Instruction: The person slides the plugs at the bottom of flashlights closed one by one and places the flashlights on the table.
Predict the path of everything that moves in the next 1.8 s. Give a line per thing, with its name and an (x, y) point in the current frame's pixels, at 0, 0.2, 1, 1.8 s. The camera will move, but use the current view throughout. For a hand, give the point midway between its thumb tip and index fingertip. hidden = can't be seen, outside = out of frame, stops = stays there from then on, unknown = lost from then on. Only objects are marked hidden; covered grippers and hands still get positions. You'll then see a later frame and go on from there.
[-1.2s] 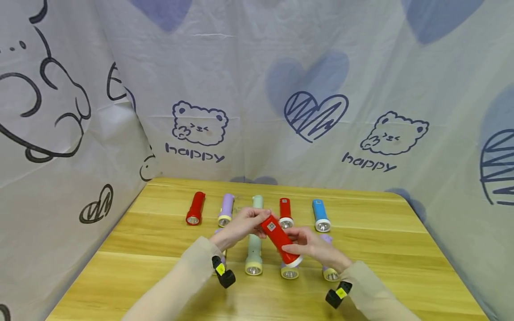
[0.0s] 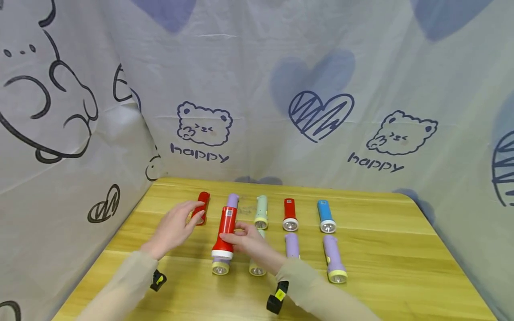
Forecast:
red flashlight with white rim: (226, 234) (211, 232) (188, 242) (189, 247)
left hand: (206, 205) (194, 207) (173, 212) (174, 216)
right hand: (224, 228) (211, 228) (194, 227) (196, 231)

